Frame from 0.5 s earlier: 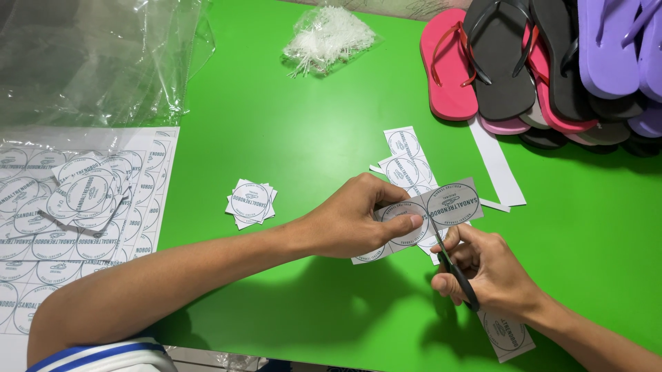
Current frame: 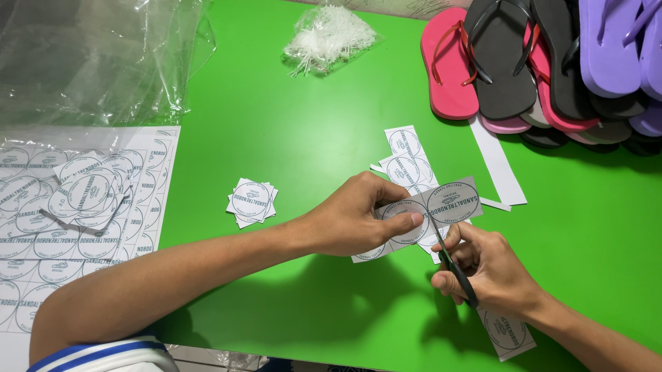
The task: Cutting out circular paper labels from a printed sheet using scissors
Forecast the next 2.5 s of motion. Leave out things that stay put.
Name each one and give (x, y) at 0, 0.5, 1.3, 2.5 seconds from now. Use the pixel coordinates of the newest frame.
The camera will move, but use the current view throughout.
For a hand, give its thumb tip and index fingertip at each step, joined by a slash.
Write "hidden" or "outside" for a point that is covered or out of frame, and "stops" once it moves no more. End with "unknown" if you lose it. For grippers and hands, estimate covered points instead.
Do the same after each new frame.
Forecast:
left hand: (421, 219)/(411, 234) (423, 220)/(398, 237) (422, 221)/(399, 239) (424, 227)/(407, 241)

